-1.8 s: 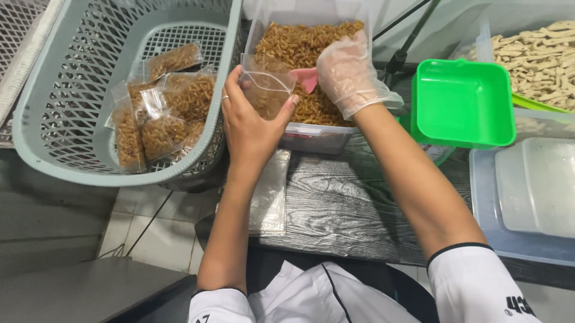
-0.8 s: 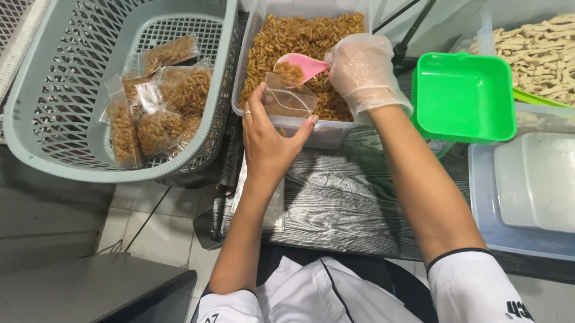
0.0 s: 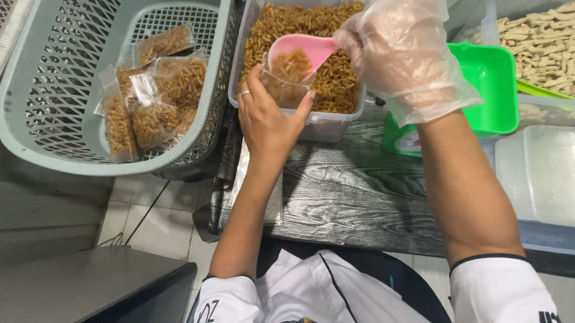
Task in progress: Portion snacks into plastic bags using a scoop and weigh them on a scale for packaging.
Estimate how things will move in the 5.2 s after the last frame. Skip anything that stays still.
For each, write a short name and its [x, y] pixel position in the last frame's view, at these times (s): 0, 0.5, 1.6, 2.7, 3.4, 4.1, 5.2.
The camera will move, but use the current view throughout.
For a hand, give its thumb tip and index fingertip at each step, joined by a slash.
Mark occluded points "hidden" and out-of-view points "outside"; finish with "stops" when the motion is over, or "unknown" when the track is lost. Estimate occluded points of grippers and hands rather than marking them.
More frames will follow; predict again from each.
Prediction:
pink plastic scoop: [304, 54] [308, 47] [305, 52] [290, 38] [301, 83] [296, 55] [277, 57]
clear zip bag: [287, 87] [273, 99] [266, 98] [264, 94] [255, 109] [258, 105] [264, 95]
left hand: [312, 94]/[258, 68] [300, 111]/[244, 80] [290, 109]/[240, 81] [292, 97]/[234, 70] [281, 118]/[230, 88] [283, 114]/[235, 85] [288, 98]/[233, 70]
right hand: [337, 33]/[347, 36] [357, 22]/[356, 37] [355, 50]/[349, 62] [330, 36]/[339, 47] [338, 73]/[334, 77] [331, 39]/[345, 47] [356, 61]/[363, 67]

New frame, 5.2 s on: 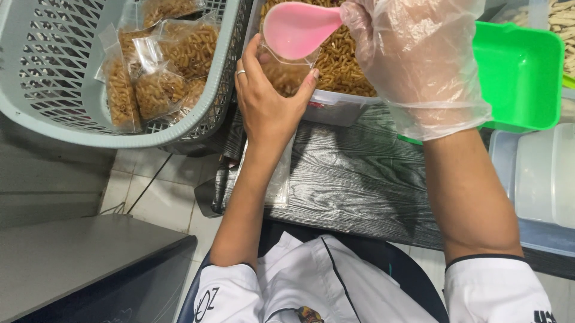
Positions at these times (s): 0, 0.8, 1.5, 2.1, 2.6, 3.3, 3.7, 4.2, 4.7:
pink plastic scoop: [302, 27] [334, 50] [332, 65] stops
clear zip bag: [287, 70] [267, 88] [282, 82] [301, 84] [304, 83] [306, 83] stops
green kitchen scale: [512, 81] [512, 81] [512, 81] [480, 86] [482, 90] [477, 86] [471, 89] [464, 88] [464, 88]
clear tub of pale stick snacks: [555, 25] [555, 25] [555, 25] [555, 25] [555, 25] [555, 25] [555, 25] [555, 25] outside
left hand: [313, 74]/[256, 38] [296, 98]/[235, 60] [308, 95]/[251, 54] [329, 100]/[274, 54] [332, 102]/[278, 52] [333, 102]/[280, 53] [339, 101]/[288, 52] [335, 100]/[280, 52] [336, 98]/[284, 49]
right hand: [390, 38]/[396, 44] [378, 41]/[384, 44] [377, 76]/[383, 73] [399, 122]/[483, 138] [405, 123]/[484, 131] [400, 126]/[480, 133] [399, 132]/[476, 136] [559, 60]/outside [535, 80]/[571, 80]

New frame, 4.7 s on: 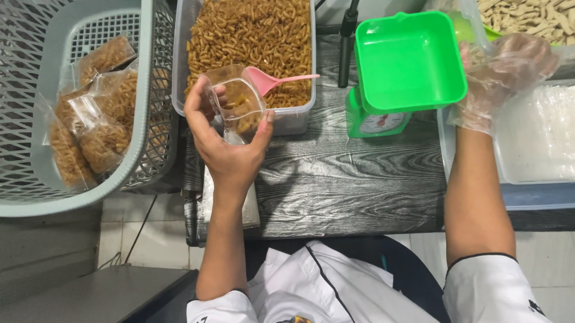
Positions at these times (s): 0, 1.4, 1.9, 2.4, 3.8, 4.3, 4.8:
clear zip bag: [237, 104] [272, 98] [420, 57] [493, 1] [462, 12] [306, 89] [312, 107]
green kitchen scale: [407, 71] [422, 66] [461, 57] [445, 48] stops
clear tub of pale stick snacks: [528, 22] outside stops
left hand: [268, 112]/[204, 80] [305, 115]/[236, 67] [465, 72]/outside [529, 12]/outside outside [328, 92]/[297, 46] [316, 90]/[301, 67]
right hand: [471, 49]/[501, 42] [363, 121]/[431, 122] [384, 111]/[431, 69] [462, 15]/[476, 1] [492, 9]/[504, 1] [338, 61]/[343, 34] [329, 68]/[329, 61]

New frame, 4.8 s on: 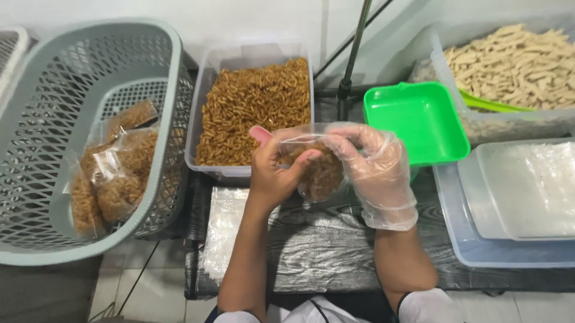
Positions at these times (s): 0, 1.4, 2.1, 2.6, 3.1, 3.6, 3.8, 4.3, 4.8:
clear zip bag: [314, 166] [324, 173] [321, 174] stops
left hand: [318, 152]/[305, 134] [322, 164]/[319, 155] [315, 167]/[317, 160] [321, 170]/[319, 162] [323, 172]/[320, 166] [322, 170]/[320, 163] [320, 167]/[319, 162] [314, 160]/[312, 156] [309, 156]/[308, 160]
right hand: [328, 136]/[328, 130] [335, 155]/[333, 152] [330, 160]/[333, 157] [334, 159]/[337, 159] [332, 161]/[336, 161] [329, 160]/[331, 161] [330, 161]/[332, 159] [336, 160]/[340, 154] [332, 161]/[340, 154]

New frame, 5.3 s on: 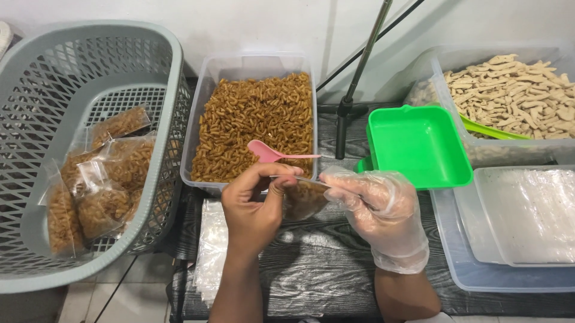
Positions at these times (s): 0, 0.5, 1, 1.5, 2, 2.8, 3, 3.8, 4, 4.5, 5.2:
clear zip bag: [303, 197] [306, 207] [312, 212] [298, 204] [282, 152] [225, 116] [123, 119] [92, 142] stops
clear zip bag: hidden hidden hidden hidden hidden hidden hidden [230, 222] [232, 223] [218, 233] [305, 172]
left hand: [290, 173]/[292, 177] [300, 182]/[297, 182] [314, 191]/[315, 187] [263, 173]/[263, 170] [281, 171]/[254, 134] [217, 165]/[210, 148] [143, 148]/[114, 145] [230, 220]/[209, 209] [231, 224]/[204, 215] [198, 232]/[195, 232] [339, 205]/[290, 134]
right hand: [330, 192]/[334, 186] [320, 197]/[327, 188] [319, 196]/[334, 184] [304, 203]/[301, 190] [296, 197]/[293, 176] [253, 209]/[266, 150] [205, 214]/[207, 167] [242, 212]/[246, 196] [242, 216]/[248, 193] [237, 225]/[238, 184] [319, 186]/[320, 188]

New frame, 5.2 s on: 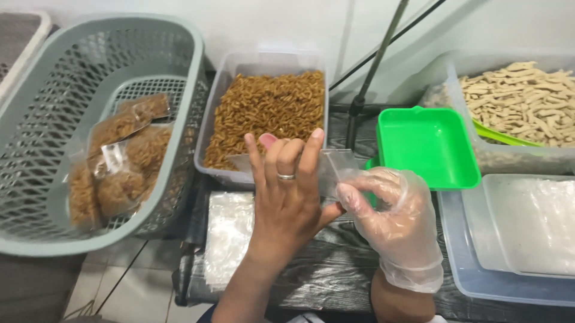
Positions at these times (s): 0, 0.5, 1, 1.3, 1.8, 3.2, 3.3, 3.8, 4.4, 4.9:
clear zip bag: [325, 172] [337, 171] [326, 174] [309, 173] [331, 151] [331, 161] [332, 160] [331, 162] stops
left hand: [357, 207]/[313, 133] [367, 212]/[333, 134] [355, 197]/[343, 159] [363, 174]/[367, 159] [341, 193]/[283, 126] [271, 149]/[273, 156] [271, 150]/[273, 154] [271, 153]/[273, 159] stops
right hand: [340, 187]/[339, 190] [368, 182]/[370, 154] [352, 202]/[337, 187] [362, 196]/[346, 178] [354, 187]/[359, 156] [356, 193]/[359, 153] [357, 193]/[360, 153] [360, 196]/[363, 155] [360, 198]/[364, 156] [358, 201]/[364, 158]

